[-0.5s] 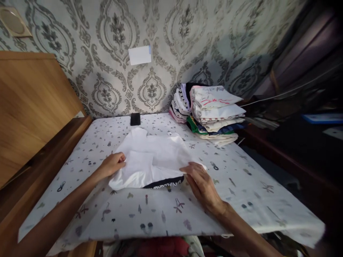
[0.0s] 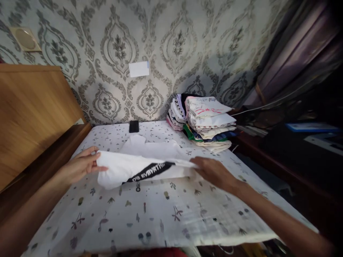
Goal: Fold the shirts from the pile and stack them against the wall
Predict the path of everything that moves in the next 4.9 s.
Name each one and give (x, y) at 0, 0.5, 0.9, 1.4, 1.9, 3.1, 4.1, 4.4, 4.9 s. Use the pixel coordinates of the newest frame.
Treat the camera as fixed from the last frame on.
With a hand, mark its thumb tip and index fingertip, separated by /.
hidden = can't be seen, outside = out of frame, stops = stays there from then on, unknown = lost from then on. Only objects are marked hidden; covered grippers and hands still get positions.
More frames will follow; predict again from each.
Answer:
white T-shirt with black print: (147, 163) (140, 86) (147, 163) (152, 170) (156, 170) (155, 175) stops
left hand: (106, 151)/(99, 151) (68, 46)/(53, 50) (92, 189)/(88, 190) (101, 220)/(95, 224) (142, 184)/(143, 187) (132, 131)/(129, 130) (122, 156)/(124, 157) (114, 156)/(119, 153) (113, 145)/(116, 145)
right hand: (193, 163)/(189, 164) (197, 75)/(192, 78) (198, 171)/(186, 168) (207, 185)/(192, 184) (183, 165)/(175, 167) (176, 135)/(173, 134) (183, 150)/(181, 151) (182, 150)/(178, 150) (166, 149)/(164, 145)

